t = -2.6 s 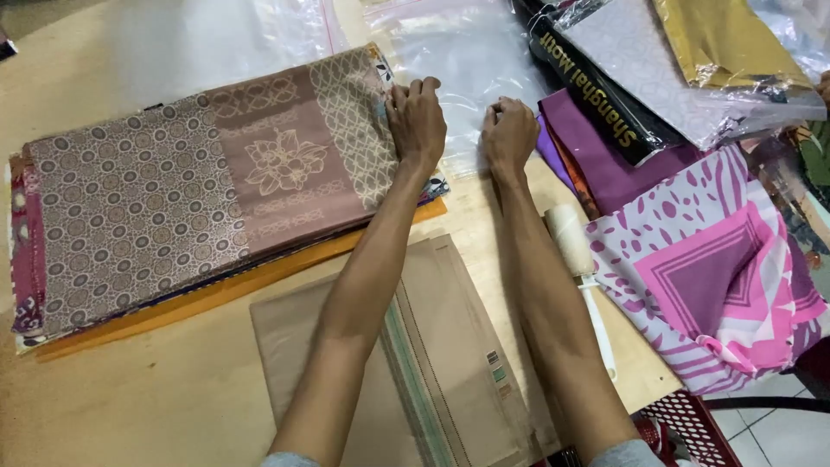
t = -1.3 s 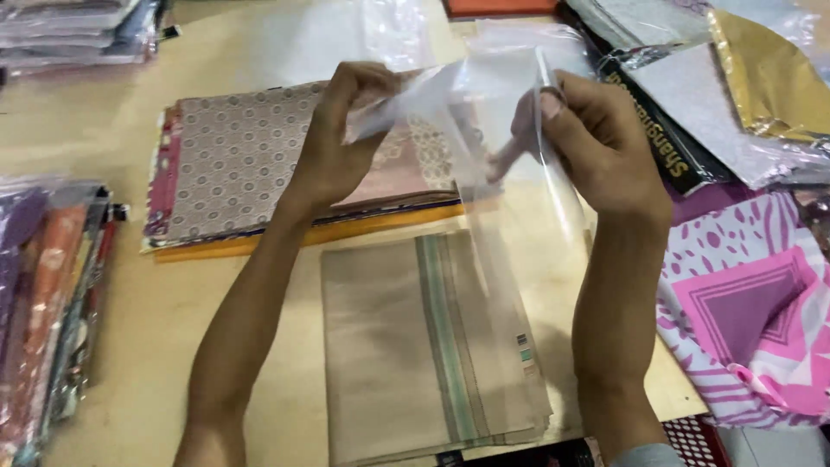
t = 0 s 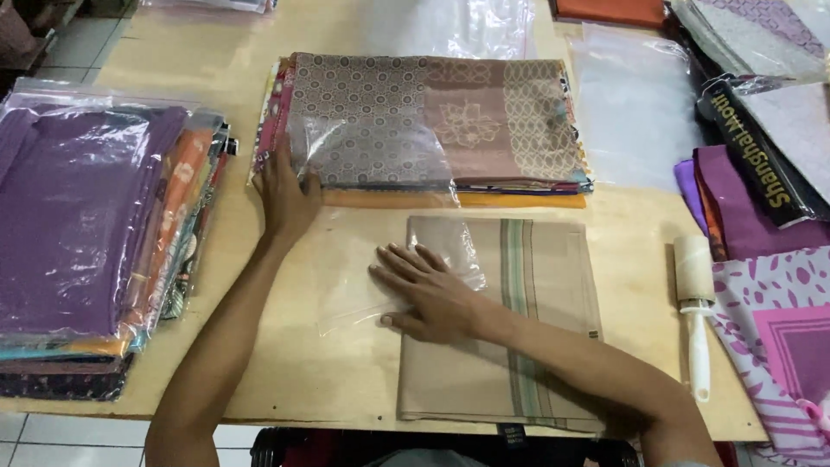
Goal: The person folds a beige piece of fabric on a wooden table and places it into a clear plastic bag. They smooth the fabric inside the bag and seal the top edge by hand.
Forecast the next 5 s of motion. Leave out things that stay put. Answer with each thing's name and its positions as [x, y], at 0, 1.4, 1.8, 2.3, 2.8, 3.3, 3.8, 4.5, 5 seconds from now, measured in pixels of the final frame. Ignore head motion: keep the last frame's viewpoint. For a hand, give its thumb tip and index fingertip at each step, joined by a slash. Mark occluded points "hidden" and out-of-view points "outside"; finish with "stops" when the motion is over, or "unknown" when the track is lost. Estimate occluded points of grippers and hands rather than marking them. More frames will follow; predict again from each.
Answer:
beige striped fabric: [499, 322] [499, 322] [499, 322] [499, 322] [496, 317] [494, 317] [501, 341] [497, 317] [500, 324]
clear plastic zip bag: [383, 221] [382, 179] [369, 167] [365, 162] [350, 166] [332, 165] stops
left hand: [312, 178]/[286, 134] [359, 228]/[366, 208] [362, 250]/[366, 233] [329, 249]/[334, 233] [311, 259]/[311, 235] [287, 243]/[281, 226] [335, 244]/[328, 217] [473, 331]/[492, 292] [451, 273]/[461, 224]
right hand: [380, 325]/[367, 271] [365, 254]/[375, 185] [427, 276]/[418, 262] [466, 239]/[466, 210] [449, 237]/[464, 218] [488, 246]/[484, 232] [520, 302]/[502, 295] [501, 242]/[502, 240] [517, 255]/[506, 248]

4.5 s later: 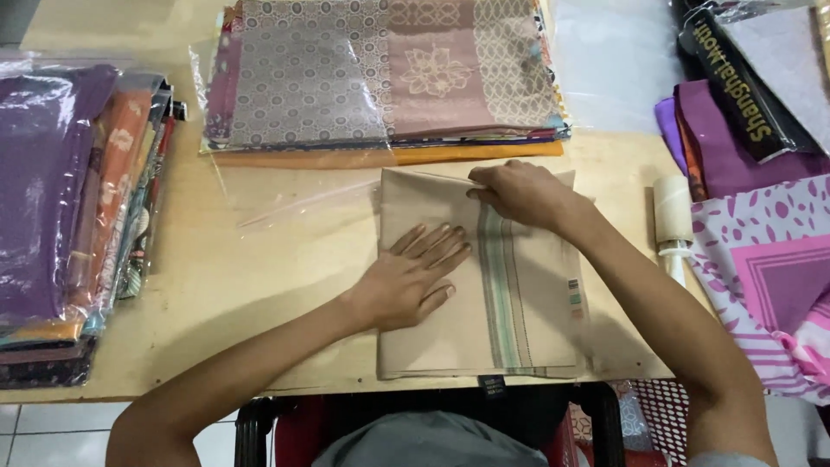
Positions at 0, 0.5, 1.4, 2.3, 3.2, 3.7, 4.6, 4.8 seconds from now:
beige striped fabric: [480, 275] [482, 281] [481, 309] [486, 312] [485, 316] [476, 301] [560, 255] [561, 269]
clear plastic zip bag: [292, 130] [292, 130] [292, 130] [292, 130] [292, 130] [292, 130] [291, 128] [307, 143]
left hand: [453, 290]/[471, 248] [429, 233]/[435, 179] [393, 265]/[397, 273] [398, 323]/[393, 316] [405, 380]/[406, 347] [410, 286]/[414, 271] [321, 207]/[315, 206] [340, 217]/[339, 222]
right hand: [479, 197]/[481, 195] [495, 209]/[483, 202] [474, 354]/[459, 338] [449, 372]/[461, 338] [467, 361]/[462, 355] [445, 323]/[474, 307] [619, 256]/[610, 276] [618, 266]/[608, 283]

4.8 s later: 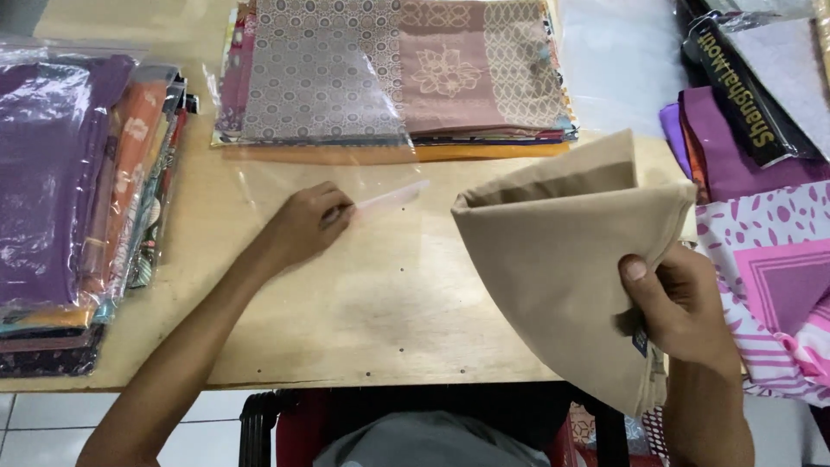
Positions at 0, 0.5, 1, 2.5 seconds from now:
beige striped fabric: [571, 266] [484, 325] [469, 333] [409, 233]
clear plastic zip bag: [322, 136] [380, 188] [414, 196] [387, 168]
left hand: [351, 212]/[349, 217] [412, 241]/[412, 240] [454, 261]/[455, 267] [384, 244]/[406, 217]
right hand: [630, 262]/[617, 279] [494, 278]/[503, 302] [464, 280]/[468, 289] [393, 239]/[384, 227]

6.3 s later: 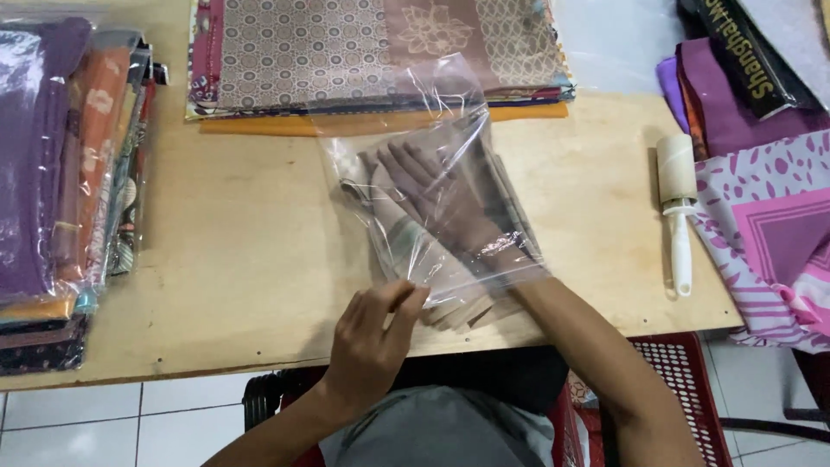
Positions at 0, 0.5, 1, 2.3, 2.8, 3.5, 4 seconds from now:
beige striped fabric: [441, 227] [440, 206] [452, 232] [422, 216] [460, 258] [419, 223] [473, 238]
clear plastic zip bag: [428, 182] [433, 190] [436, 201] [427, 216] [434, 234] [426, 220] [474, 239]
left hand: [419, 297]/[425, 288] [431, 301]/[442, 297] [432, 305]/[450, 297] [428, 302]/[433, 279] [459, 103]/[432, 75] [539, 305]/[543, 246] [596, 320]/[591, 320]
right hand: [425, 166]/[392, 150] [404, 185]/[395, 149] [372, 174]/[356, 153] [429, 144]/[369, 142] [421, 240]/[442, 180] [405, 193]/[405, 151] [441, 223]/[453, 172]

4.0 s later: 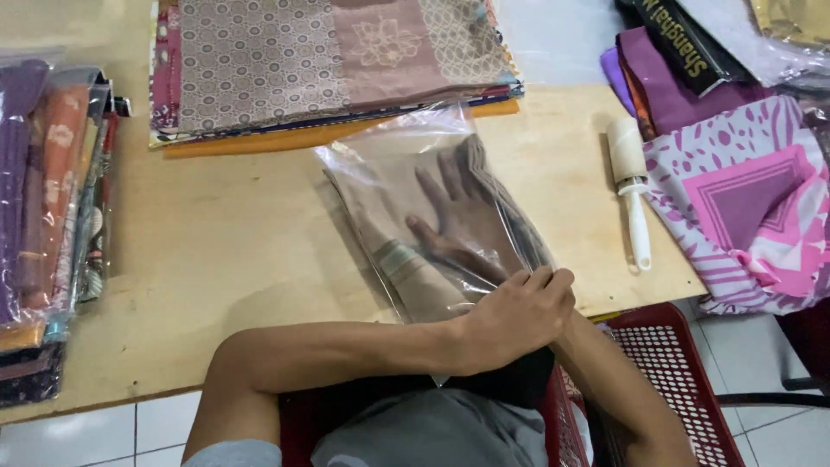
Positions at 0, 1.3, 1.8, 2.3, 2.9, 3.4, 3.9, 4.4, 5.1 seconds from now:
beige striped fabric: [438, 236] [435, 226] [436, 226] [438, 225] [433, 227] [433, 254] [439, 270] [435, 268] [436, 260]
clear plastic zip bag: [438, 236] [441, 229] [439, 231] [442, 233] [436, 234] [442, 274] [456, 291] [452, 290] [453, 282]
left hand: [560, 303]/[556, 303] [431, 340]/[476, 303] [458, 352]/[465, 336] [450, 354]/[463, 339] [453, 355]/[471, 341] [454, 411]/[456, 397] [443, 234]/[431, 188] [429, 222]/[414, 184] [414, 212]/[400, 177]
right hand: [405, 224]/[413, 175] [407, 194]/[398, 175] [434, 250]/[398, 196] [404, 270]/[379, 234] [385, 294]/[362, 239] [369, 292]/[361, 244] [444, 230]/[485, 187] [419, 248]/[418, 193] [415, 241]/[403, 206]

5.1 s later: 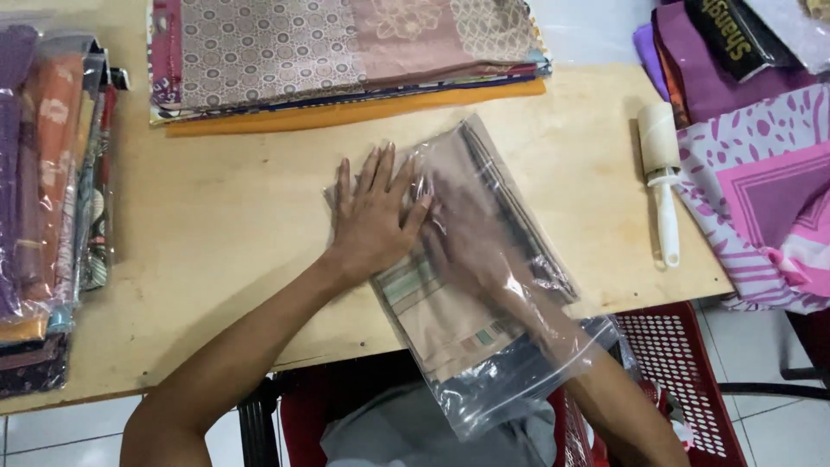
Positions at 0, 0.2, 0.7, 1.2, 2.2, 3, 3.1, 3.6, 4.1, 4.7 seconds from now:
beige striped fabric: [450, 249] [456, 247] [458, 244] [459, 245] [436, 213] [436, 216] [436, 217] [441, 215] [438, 213] [433, 208]
clear plastic zip bag: [467, 272] [469, 270] [474, 268] [471, 271] [442, 232] [442, 234] [442, 235] [447, 234] [445, 230] [440, 228]
left hand: [429, 198]/[413, 159] [407, 186]/[399, 153] [400, 186]/[395, 152] [398, 182]/[380, 154] [411, 158]/[398, 121] [410, 164]/[394, 123] [410, 164]/[394, 123] [411, 164]/[395, 126] [415, 186]/[396, 135] [421, 182]/[397, 138]
right hand: [427, 228]/[416, 191] [417, 255]/[403, 210] [392, 284]/[393, 218] [395, 323]/[389, 263] [386, 157]/[395, 116] [450, 197]/[458, 152] [452, 204]/[461, 159] [416, 271]/[419, 230] [401, 304]/[389, 249] [414, 218]/[408, 172]

